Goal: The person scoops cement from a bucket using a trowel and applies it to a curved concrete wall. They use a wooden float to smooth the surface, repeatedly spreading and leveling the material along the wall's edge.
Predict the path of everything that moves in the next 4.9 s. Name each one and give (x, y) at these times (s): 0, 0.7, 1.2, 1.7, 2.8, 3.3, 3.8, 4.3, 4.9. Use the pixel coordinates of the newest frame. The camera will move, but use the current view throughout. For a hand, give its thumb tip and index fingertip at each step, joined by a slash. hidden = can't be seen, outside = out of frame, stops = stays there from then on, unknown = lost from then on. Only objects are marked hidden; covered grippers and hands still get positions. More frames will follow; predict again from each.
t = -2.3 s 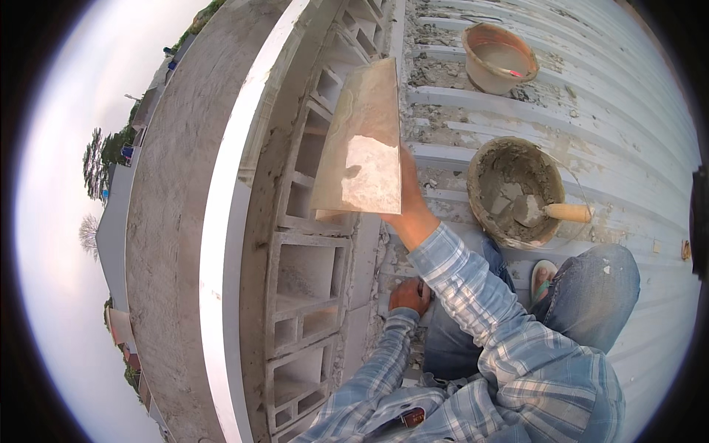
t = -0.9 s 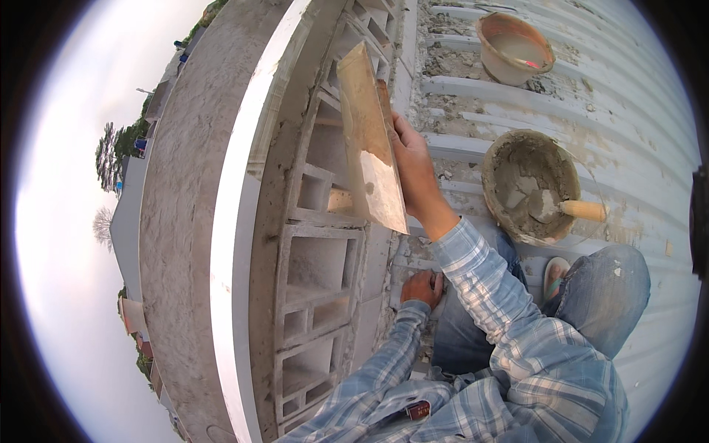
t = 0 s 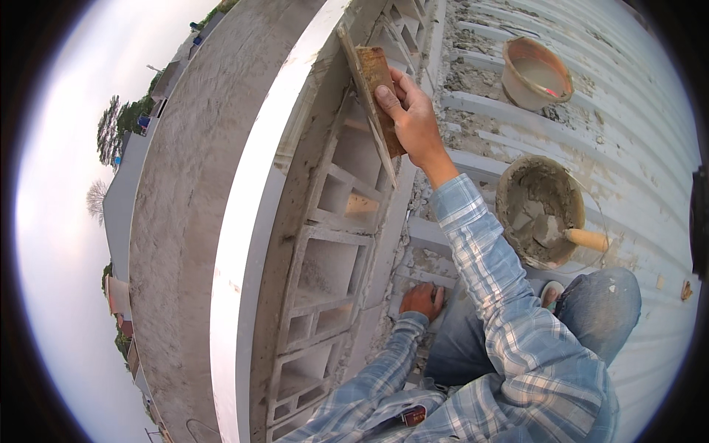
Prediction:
rectangular plastering float with wooden handle: (373, 102) (369, 108) (410, 26) (363, 104) (366, 66) (371, 38) (333, 104) (410, 56) (391, 51)
right hand: (377, 87)/(378, 71) (369, 100)/(379, 72) (404, 17)/(408, 7) (366, 104)/(369, 73) (363, 32)/(379, 8) (372, 37)/(387, 12) (344, 111)/(348, 75) (429, 45)/(411, 39) (410, 37)/(393, 36)

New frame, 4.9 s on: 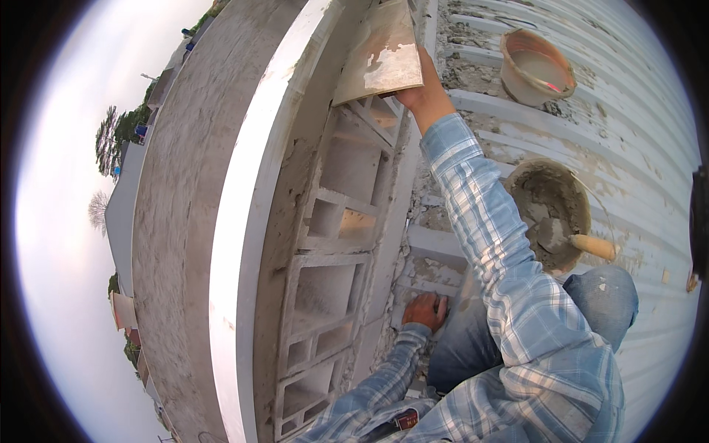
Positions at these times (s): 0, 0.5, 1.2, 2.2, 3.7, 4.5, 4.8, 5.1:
rectangular plastering float with wooden handle: (380, 53) (357, 140) (425, 182) (379, 37) (379, 63) (409, 154) (380, 54) (309, 107)
right hand: (400, 37)/(382, 36) (381, 113)/(356, 113) (419, 188)/(392, 186) outside (401, 42)/(381, 41) (422, 133)/(396, 126) (373, 31)/(379, 23) (313, 97)/(327, 59)

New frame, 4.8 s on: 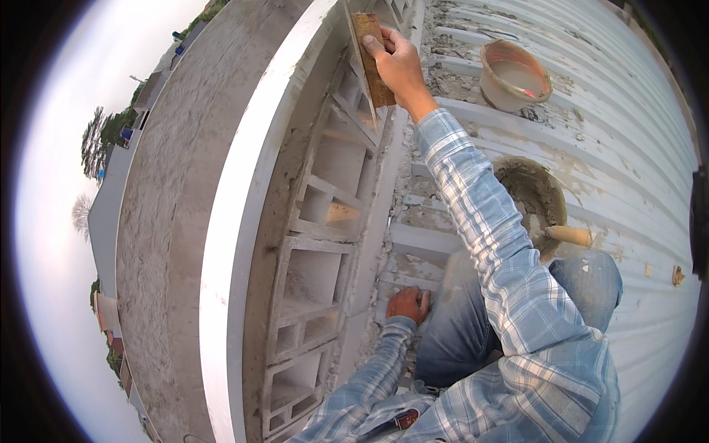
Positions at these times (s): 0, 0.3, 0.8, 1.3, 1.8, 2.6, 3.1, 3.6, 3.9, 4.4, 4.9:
rectangular plastering float with wooden handle: (369, 61) (306, 103) (399, 76) (344, 61) outside (621, 242) (603, 243) (603, 242) (609, 249) (544, 225) (582, 216)
small trowel with round wooden handle: (556, 233) (556, 233) (556, 233) (556, 233) (556, 233) (556, 233) (556, 233) (556, 233) (564, 211) (497, 203) (494, 203)
left hand: (427, 293)/(417, 300) (427, 295)/(417, 302) (422, 292)/(412, 297) (428, 296)/(417, 303) (425, 288)/(413, 294) (572, 236)/(585, 212) (573, 240)/(588, 212) (562, 240)/(566, 193) (574, 222)/(567, 199) (503, 200)/(486, 186) (496, 198)/(481, 184)
right hand: (364, 39)/(369, 32) (311, 93)/(324, 61) (411, 49)/(394, 45) (345, 51)/(342, 37) outside (606, 250)/(613, 242) (609, 241)/(605, 230) (609, 246)/(606, 238) (616, 244)/(613, 234) (543, 234)/(552, 215) (591, 222)/(591, 202)

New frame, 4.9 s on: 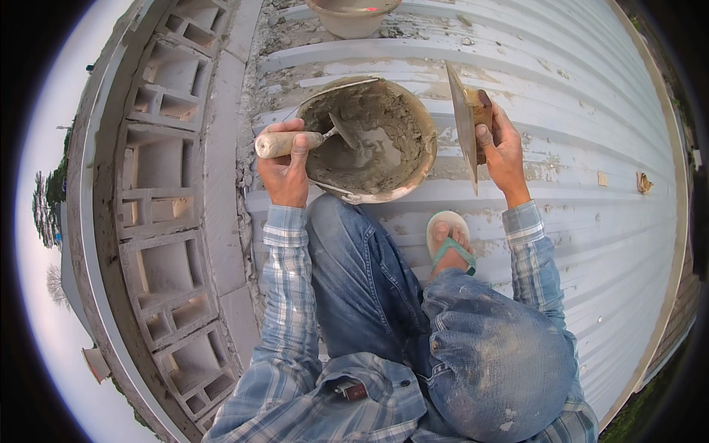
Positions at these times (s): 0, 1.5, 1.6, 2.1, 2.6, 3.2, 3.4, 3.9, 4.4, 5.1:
rectangular plastering float with wooden handle: (468, 125) (429, 170) (431, 171) (437, 182) (460, 163) (473, 139) (443, 75) (162, 165) (131, 220) (122, 248)
small trowel with round wooden handle: (312, 140) (346, 121) (342, 122) (369, 125) (318, 117) (294, 124) stops
cement bucket with wire handle: (364, 140) (389, 151) (390, 150) (403, 152) (365, 142) (348, 145) stops
left hand: (311, 132)/(294, 123) (370, 122)/(350, 108) (369, 122)/(349, 110) (386, 126)/(367, 112) (332, 110)/(310, 111) (285, 247)/(270, 242) (302, 321)/(288, 314) (311, 333)/(298, 326) (312, 333)/(305, 330) (314, 327)/(305, 324)
right hand: (480, 130)/(482, 106) (403, 146)/(412, 150) (403, 148)/(410, 155) (424, 173)/(411, 165) (462, 166)/(452, 159) (468, 136)/(456, 129) (425, 92)/(410, 89) (152, 140)/(150, 149) (113, 213)/(126, 168) (114, 229)/(111, 192)

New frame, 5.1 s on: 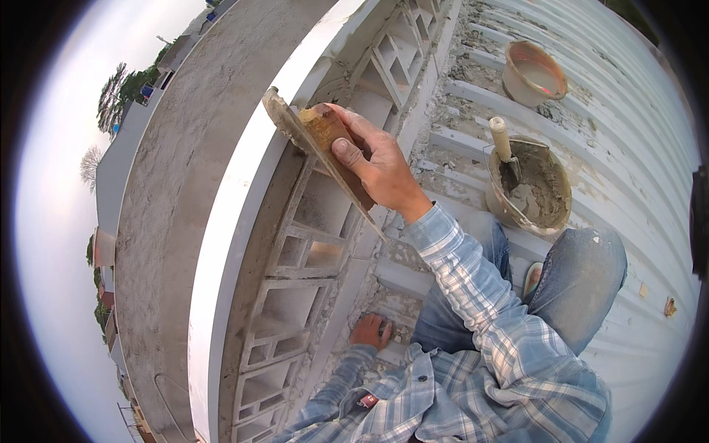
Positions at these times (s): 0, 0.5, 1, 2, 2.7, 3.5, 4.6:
rectangular plastering float with wooden handle: (323, 153) (344, 124) (320, 143) (320, 198) (349, 74) (336, 180) (315, 195)
right hand: (343, 129)/(342, 96) (353, 118)/(351, 84) (342, 105)/(356, 102) (339, 173)/(326, 147) (379, 18)/(376, 12) (349, 153)/(341, 131) (328, 184)/(327, 148)

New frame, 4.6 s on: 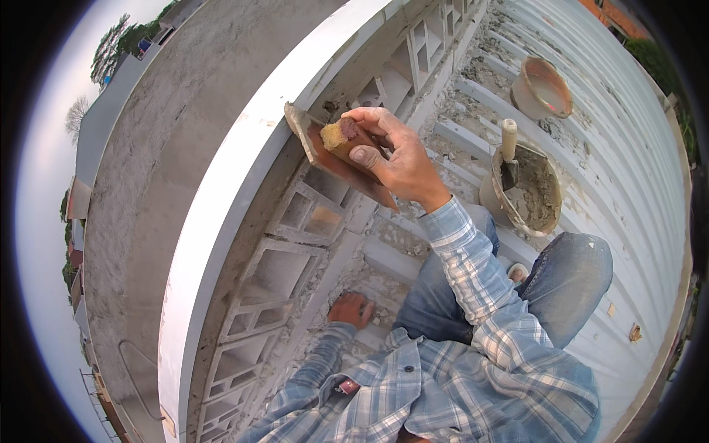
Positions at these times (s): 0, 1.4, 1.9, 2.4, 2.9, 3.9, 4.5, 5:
rectangular plastering float with wooden handle: (338, 153) (300, 219) (310, 155) (390, 93) (353, 185) (362, 38) (305, 203) (297, 158)
right hand: (357, 143)/(358, 108) (317, 213)/(318, 164) (352, 109)/(346, 102) (387, 73)/(397, 50) (356, 165)/(367, 124) unknown

